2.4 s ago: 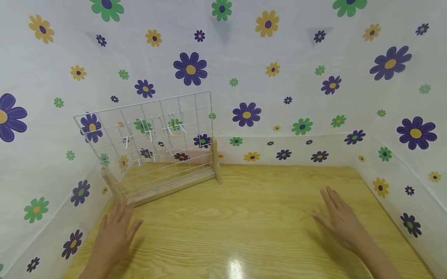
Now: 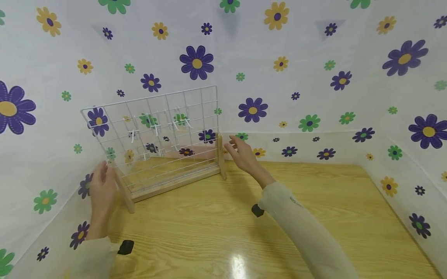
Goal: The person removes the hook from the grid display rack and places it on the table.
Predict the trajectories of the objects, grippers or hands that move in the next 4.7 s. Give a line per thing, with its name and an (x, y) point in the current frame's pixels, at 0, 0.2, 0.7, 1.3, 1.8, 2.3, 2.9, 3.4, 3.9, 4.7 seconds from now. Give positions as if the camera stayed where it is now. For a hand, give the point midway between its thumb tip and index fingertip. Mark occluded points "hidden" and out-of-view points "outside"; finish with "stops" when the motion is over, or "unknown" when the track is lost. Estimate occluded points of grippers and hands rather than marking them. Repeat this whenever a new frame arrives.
white wire grid rack with wooden base: (161, 143) (161, 143) (161, 142) (161, 142) (162, 143) (165, 145) (174, 143) (182, 143) (193, 142) (213, 142)
left hand: (111, 162) (113, 162) (113, 161) (112, 160) (113, 161) (117, 161) (125, 159) (133, 157) (143, 155) (163, 151)
right hand: (229, 140) (227, 137) (223, 134) (221, 135) (223, 138) (226, 140) (235, 142) (242, 142) (251, 143) (270, 146)

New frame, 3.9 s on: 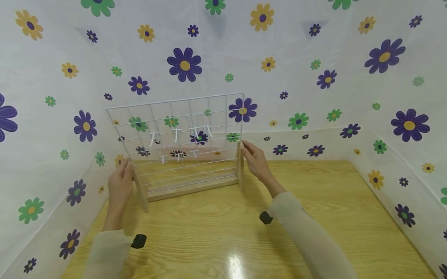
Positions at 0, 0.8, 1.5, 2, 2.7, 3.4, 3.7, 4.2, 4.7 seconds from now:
white wire grid rack with wooden base: (184, 144) (203, 144) (217, 142) (228, 142) (241, 141) (253, 140) stops
left hand: (133, 159) (153, 154) (167, 150) (176, 149) (189, 147) (201, 146) stops
right hand: (242, 143) (260, 145) (272, 145) (280, 145) (292, 145) (305, 145) (307, 145) (307, 145) (311, 141)

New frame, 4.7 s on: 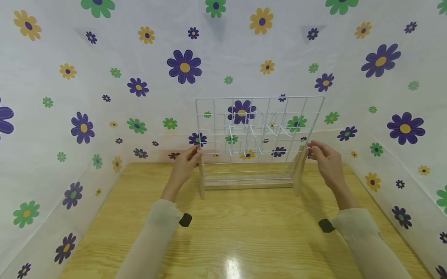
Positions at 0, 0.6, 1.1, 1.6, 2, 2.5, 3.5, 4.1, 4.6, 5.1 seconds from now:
white metal hook: (281, 127) (281, 127) (281, 127) (281, 127) (283, 128) (289, 123) (299, 120) (311, 136) (318, 152) (320, 166)
right hand: (310, 144) (310, 136) (295, 134) (285, 135) (285, 134) (296, 128) (309, 125) (324, 138) (329, 153) (330, 168)

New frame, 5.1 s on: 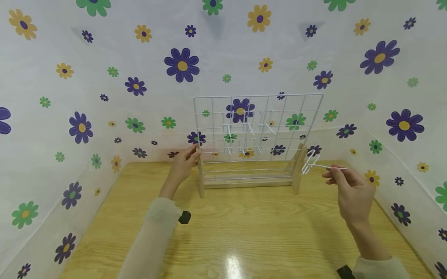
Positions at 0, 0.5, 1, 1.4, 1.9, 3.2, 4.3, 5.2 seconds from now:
white metal hook: (318, 165) (313, 179) (310, 190) (307, 199) (302, 204) (299, 208) (299, 211) (299, 212)
right hand: (329, 167) (322, 180) (317, 191) (314, 198) (309, 202) (305, 207) (304, 226) (303, 230)

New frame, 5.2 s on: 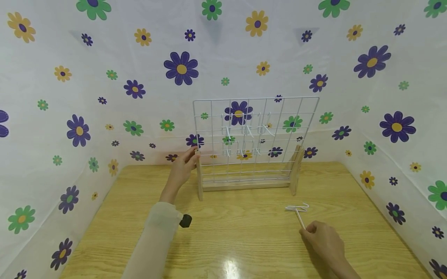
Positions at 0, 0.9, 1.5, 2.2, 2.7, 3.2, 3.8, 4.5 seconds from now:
white metal hook: (266, 128) (266, 128) (266, 128) (266, 128) (266, 128) (266, 128) (266, 128) (268, 118)
right hand: (301, 230) (301, 230) (303, 226) (297, 184) (286, 151) (273, 137) (269, 132) (270, 123)

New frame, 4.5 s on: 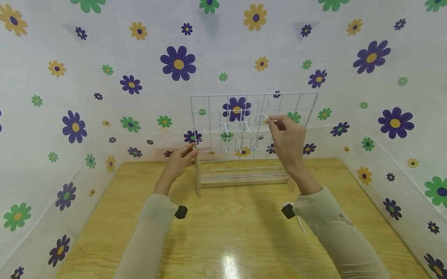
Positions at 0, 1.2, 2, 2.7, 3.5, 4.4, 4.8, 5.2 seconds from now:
white metal hook: (266, 115) (284, 126) (303, 155) (297, 176) (288, 191) (271, 202) (268, 205) (267, 207)
right hand: (269, 120) (288, 132) (309, 160) (302, 181) (292, 196) (275, 205) (272, 207) (271, 208)

